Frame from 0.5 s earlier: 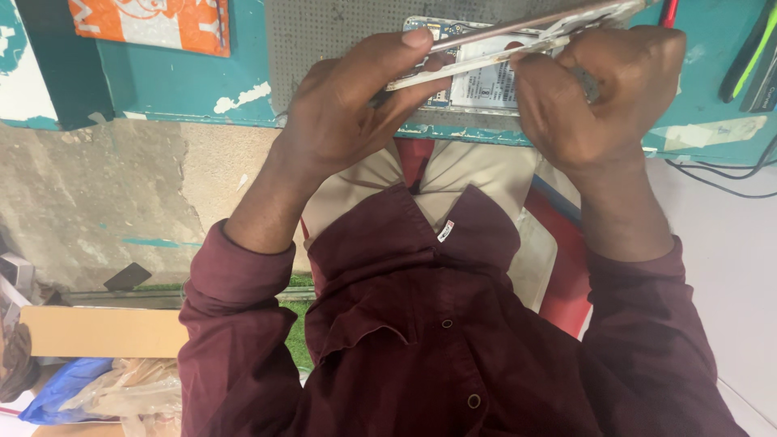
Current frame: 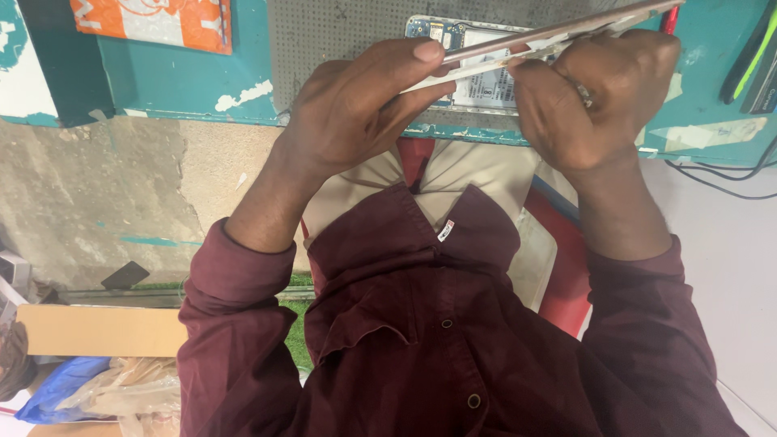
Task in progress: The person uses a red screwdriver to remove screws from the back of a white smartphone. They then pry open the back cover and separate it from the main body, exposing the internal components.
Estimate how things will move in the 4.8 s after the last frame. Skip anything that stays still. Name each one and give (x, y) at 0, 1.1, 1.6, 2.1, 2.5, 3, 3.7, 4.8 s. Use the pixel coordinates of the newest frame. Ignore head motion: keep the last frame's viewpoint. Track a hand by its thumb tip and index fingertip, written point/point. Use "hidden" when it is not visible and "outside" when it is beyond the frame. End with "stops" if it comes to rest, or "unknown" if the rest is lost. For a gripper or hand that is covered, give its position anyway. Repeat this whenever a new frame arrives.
white phone frame with rose-gold edge: (540, 39) (480, 11) (475, 8) (490, 23) (510, 30) (518, 29) (563, 40) (562, 41)
left hand: (442, 98)/(437, 43) (435, 70)/outside (430, 68)/outside (438, 90)/(398, 33) (446, 94)/(418, 47) (446, 97)/(424, 55) (419, 96)/(445, 87) (420, 95)/(441, 85)
right hand: (532, 64)/(529, 81) (511, 70)/(511, 33) (514, 67)/(529, 32) (500, 66)/(534, 27) (486, 82)/(511, 54) (504, 69)/(534, 37) (501, 63)/(536, 51) (494, 82)/(537, 57)

